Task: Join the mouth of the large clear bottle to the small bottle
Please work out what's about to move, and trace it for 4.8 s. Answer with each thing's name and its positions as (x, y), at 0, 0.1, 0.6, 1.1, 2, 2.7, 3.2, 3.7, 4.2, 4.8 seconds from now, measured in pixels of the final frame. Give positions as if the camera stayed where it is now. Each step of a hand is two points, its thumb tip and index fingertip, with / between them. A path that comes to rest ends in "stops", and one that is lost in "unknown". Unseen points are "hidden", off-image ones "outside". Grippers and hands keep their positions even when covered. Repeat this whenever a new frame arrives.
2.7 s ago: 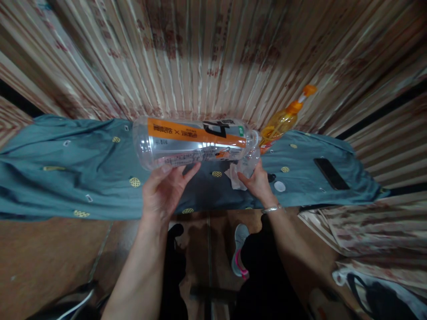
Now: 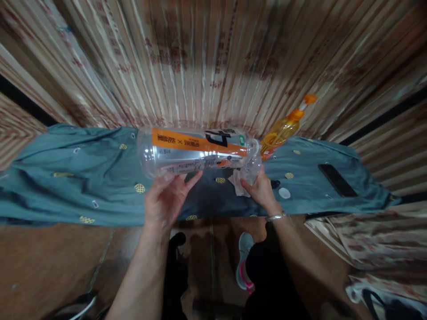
left hand: (175, 171)/(166, 173) (176, 170)/(167, 173) (175, 169)/(172, 169) (174, 168)/(173, 168) (175, 167)/(173, 164) (174, 166)/(174, 161) (172, 165)/(173, 156) (172, 166)/(174, 157) (173, 167)/(173, 155) (185, 169)/(180, 162)

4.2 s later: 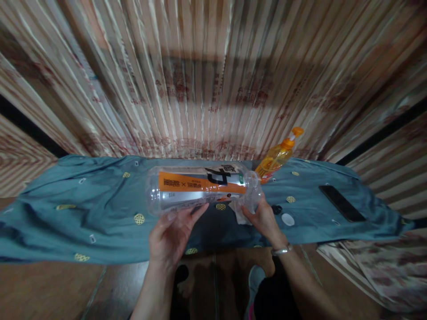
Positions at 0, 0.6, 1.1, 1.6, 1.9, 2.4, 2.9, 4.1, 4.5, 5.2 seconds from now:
left hand: (175, 206)/(175, 192) (187, 208)/(182, 198) (187, 205)/(181, 191) (185, 206)/(180, 192) (186, 208)/(177, 193) (186, 207)/(178, 198) (184, 207)/(180, 191) (185, 208)/(181, 195) stops

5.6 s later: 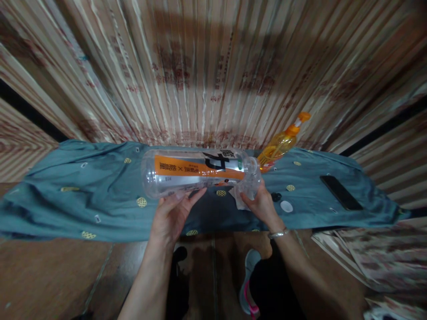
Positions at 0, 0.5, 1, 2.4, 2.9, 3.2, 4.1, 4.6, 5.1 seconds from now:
left hand: (187, 189)/(181, 176) (187, 190)/(179, 180) (188, 191)/(177, 185) (185, 189)/(178, 175) (185, 189)/(178, 183) (184, 189)/(179, 179) (185, 190)/(178, 183) (186, 190)/(178, 180) (186, 190)/(176, 175)

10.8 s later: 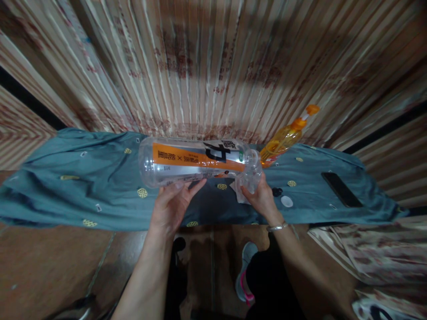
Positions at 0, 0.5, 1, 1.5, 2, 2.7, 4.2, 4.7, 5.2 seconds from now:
left hand: (187, 179)/(178, 164) (187, 178)/(177, 162) (186, 179)/(179, 165) (184, 180)/(177, 174) (183, 181)/(174, 179) (188, 170)/(182, 158) (185, 165)/(183, 161) (181, 168)/(181, 160) (180, 166)/(180, 157)

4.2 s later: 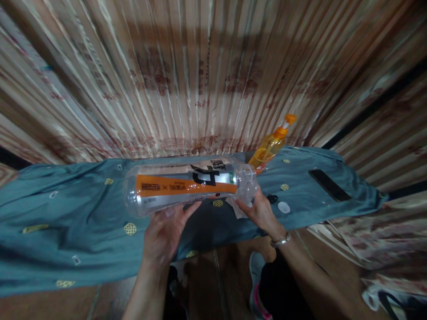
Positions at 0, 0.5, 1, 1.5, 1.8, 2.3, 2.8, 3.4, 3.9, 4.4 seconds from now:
large clear bottle with orange label: (185, 188) (181, 189) (180, 189) (177, 189) (177, 186) (175, 188) (177, 187) stops
left hand: (175, 203)/(173, 194) (171, 205)/(170, 193) (169, 204)/(168, 190) (168, 204)/(167, 186) (167, 204)/(164, 187) (165, 205)/(163, 185) (167, 205)/(163, 186) (168, 204)/(161, 182) (169, 204)/(160, 183) (168, 205)/(161, 187)

